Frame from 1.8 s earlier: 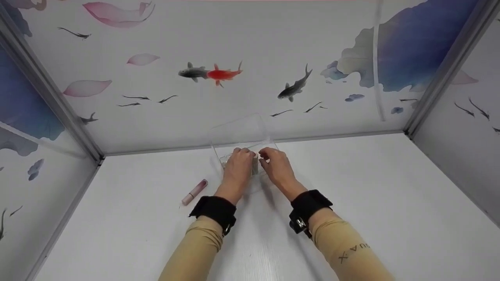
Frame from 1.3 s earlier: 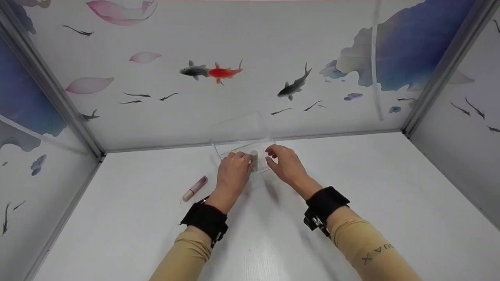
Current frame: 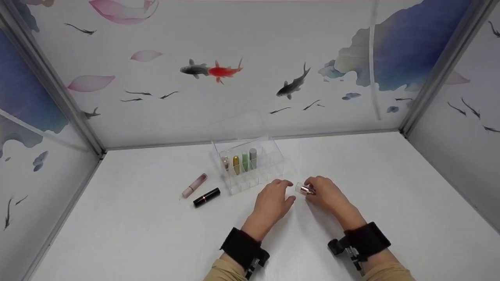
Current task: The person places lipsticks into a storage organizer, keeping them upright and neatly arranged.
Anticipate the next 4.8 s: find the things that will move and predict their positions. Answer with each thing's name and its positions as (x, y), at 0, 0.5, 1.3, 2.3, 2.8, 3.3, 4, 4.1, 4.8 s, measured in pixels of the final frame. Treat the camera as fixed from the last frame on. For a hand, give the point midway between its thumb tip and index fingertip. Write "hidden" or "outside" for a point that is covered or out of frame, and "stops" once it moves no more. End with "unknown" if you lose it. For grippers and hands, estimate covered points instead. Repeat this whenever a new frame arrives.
rose-gold lipstick with clear cap: (305, 190) (301, 192) (294, 185) (282, 176) (275, 167) (264, 153) (262, 144) stops
left hand: (296, 191) (299, 190) (296, 177) (291, 169) (282, 158) (270, 145) (266, 137) stops
right hand: (310, 192) (307, 195) (294, 185) (286, 172) (278, 161) (269, 152) (266, 141) stops

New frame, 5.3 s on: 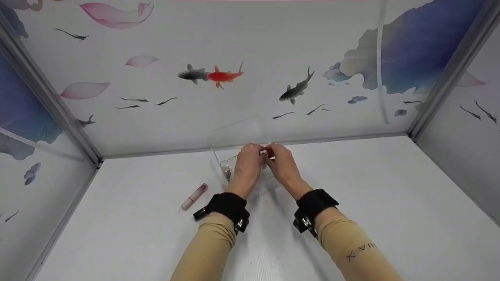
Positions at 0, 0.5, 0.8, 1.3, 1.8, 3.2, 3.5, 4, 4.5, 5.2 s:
black lipstick with gold band: (200, 214) (200, 214) (200, 214) (200, 214) (200, 214) (200, 214) (200, 214) (208, 218) (222, 224) (227, 216)
left hand: (268, 152) (266, 156) (266, 157) (264, 158) (266, 157) (216, 207) (209, 210) (208, 214) (219, 218) (230, 204)
right hand: (267, 155) (268, 156) (268, 157) (267, 157) (269, 156) (243, 196) (231, 209) (232, 211) (234, 212) (236, 211)

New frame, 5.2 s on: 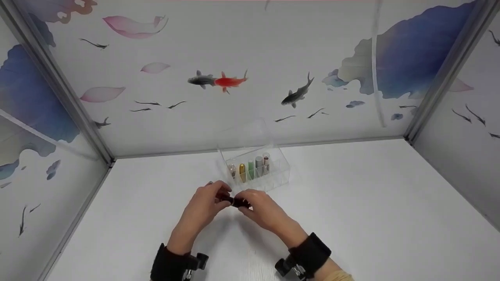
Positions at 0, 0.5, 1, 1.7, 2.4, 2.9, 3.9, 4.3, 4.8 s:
black lipstick with gold band: (234, 201) (246, 188) (251, 189) (265, 174) (275, 153) (275, 150) (275, 153) stops
left hand: (235, 198) (246, 184) (252, 181) (271, 167) (279, 146) (279, 145) (277, 151) stops
right hand: (241, 205) (247, 193) (251, 187) (267, 169) (277, 148) (277, 145) (277, 151) stops

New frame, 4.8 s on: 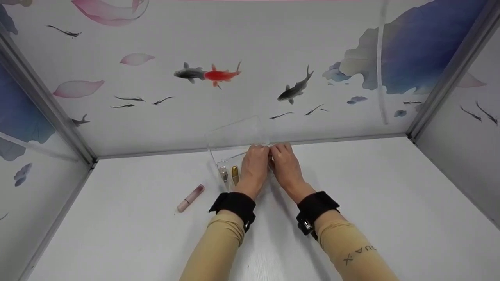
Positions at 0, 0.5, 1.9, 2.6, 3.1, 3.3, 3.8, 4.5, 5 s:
pink lip gloss tube: (191, 198) (191, 198) hidden (192, 197) (193, 203) (201, 202) (221, 195) (231, 188) (233, 180)
left hand: (270, 154) (271, 156) (220, 178) (194, 200) (198, 201) (203, 202) (224, 194) (233, 184) (236, 170)
right hand: (274, 155) (275, 156) (239, 189) (224, 204) (227, 207) (228, 204) (233, 197) (238, 190) (236, 182)

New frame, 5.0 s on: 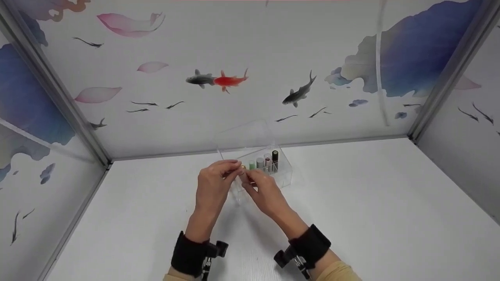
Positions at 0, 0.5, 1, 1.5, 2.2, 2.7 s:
left hand: (246, 167) (244, 167) (244, 171) (245, 175) stops

